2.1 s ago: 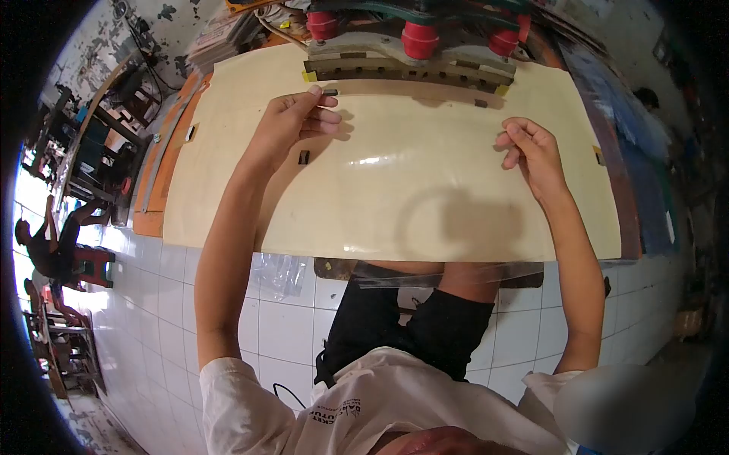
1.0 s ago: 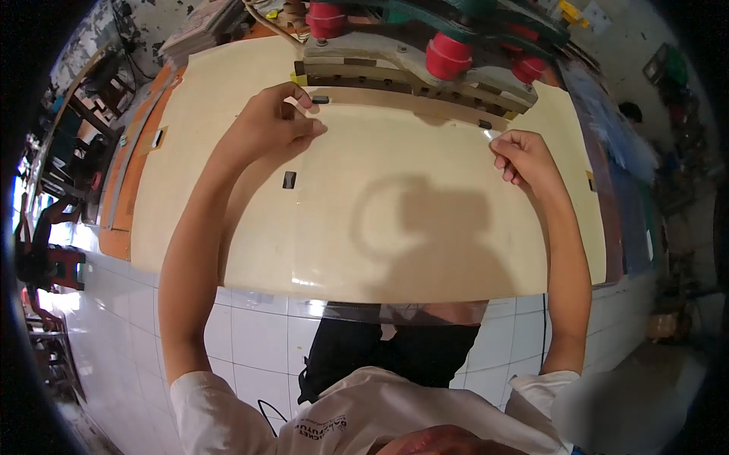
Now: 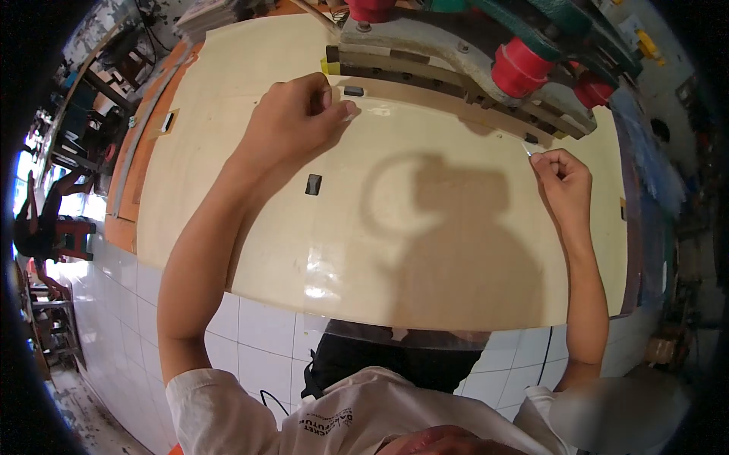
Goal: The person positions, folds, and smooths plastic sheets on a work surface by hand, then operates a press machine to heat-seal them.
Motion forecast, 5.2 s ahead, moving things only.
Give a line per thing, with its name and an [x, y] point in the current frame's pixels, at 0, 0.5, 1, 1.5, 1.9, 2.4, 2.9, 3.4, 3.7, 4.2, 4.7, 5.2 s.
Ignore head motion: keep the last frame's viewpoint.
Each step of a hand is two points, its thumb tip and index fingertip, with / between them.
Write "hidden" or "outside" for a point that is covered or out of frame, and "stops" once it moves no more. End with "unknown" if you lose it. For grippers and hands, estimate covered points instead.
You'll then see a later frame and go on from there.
left hand: [350, 110]/[319, 117] [321, 102]/[293, 113] [328, 112]/[316, 108] [349, 117]/[345, 112] [340, 109]/[341, 113] [354, 110]/[355, 110] [292, 86]/[283, 97] [340, 117]/[321, 135] [341, 112]/[320, 133] [342, 114]/[324, 131] [342, 114]/[321, 126] [342, 114]/[324, 123]
right hand: [535, 155]/[537, 167] [536, 157]/[536, 165] [541, 169]/[539, 164] [546, 169]/[545, 164] [545, 169]/[544, 165] [545, 170]/[543, 165] [545, 169]/[543, 166] [546, 167]/[543, 165] [542, 157]/[541, 152] [540, 155]/[540, 157] stops

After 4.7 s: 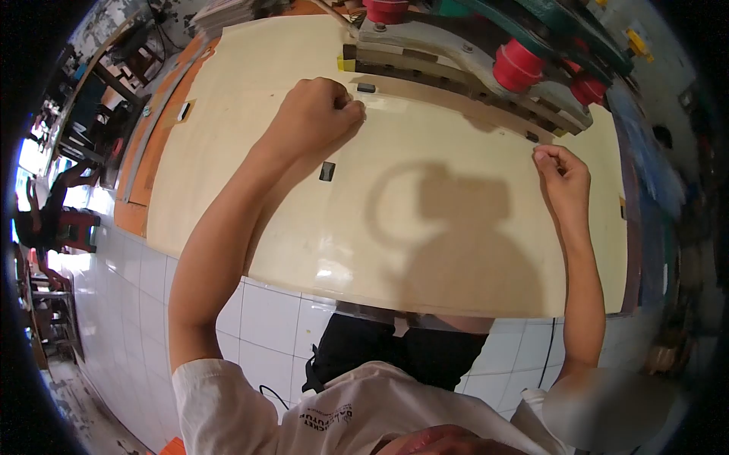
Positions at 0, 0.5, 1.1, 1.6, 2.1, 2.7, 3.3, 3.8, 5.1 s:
left hand: [355, 108]/[334, 119] [354, 108]/[337, 116] [355, 130]/[350, 108] [353, 128]/[350, 105] [353, 127]/[352, 105] [354, 129]/[351, 105] [355, 128]/[352, 105] [354, 128]/[352, 105] [354, 137]/[354, 104]
right hand: [539, 152]/[537, 151] [537, 152]/[535, 152] [538, 158]/[534, 151] [537, 159]/[534, 153] [535, 161]/[535, 158] [533, 167]/[541, 153] [530, 176]/[539, 153] stops

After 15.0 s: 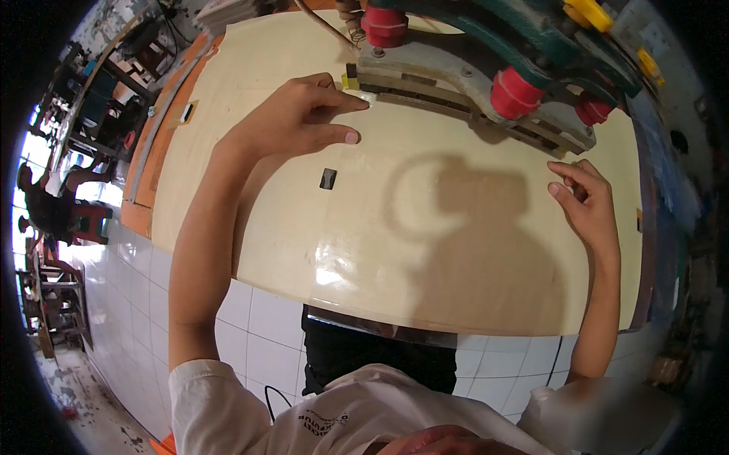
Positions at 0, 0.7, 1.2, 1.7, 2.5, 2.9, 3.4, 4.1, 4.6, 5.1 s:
left hand: [354, 141]/[360, 107] [355, 139]/[362, 105] [354, 140]/[361, 106] [355, 139]/[361, 106] [350, 141]/[356, 110] [348, 140]/[352, 112] [347, 141]/[356, 112] [347, 139]/[351, 113] [345, 129]/[350, 106] [340, 122]/[345, 104]
right hand: [553, 188]/[553, 164] [555, 189]/[555, 168] [553, 190]/[554, 169] [552, 190]/[555, 169] [552, 189]/[553, 168] [554, 191]/[554, 168] [619, 170]/[619, 181] [655, 267]/[657, 264] [614, 337]/[612, 330] [615, 337]/[612, 326]

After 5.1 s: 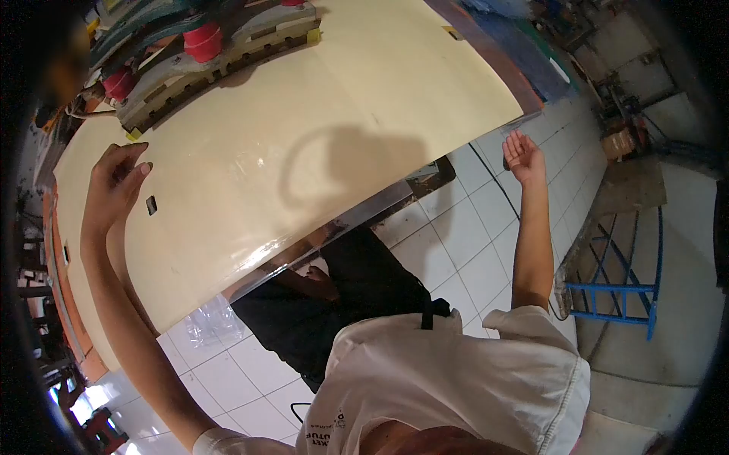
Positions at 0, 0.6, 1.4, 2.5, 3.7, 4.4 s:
right hand: [526, 136]/[515, 131] [522, 132]/[513, 132] [531, 123]/[524, 130] [537, 12]/[531, 11] [515, 87]/[517, 64] [512, 85]/[519, 62]

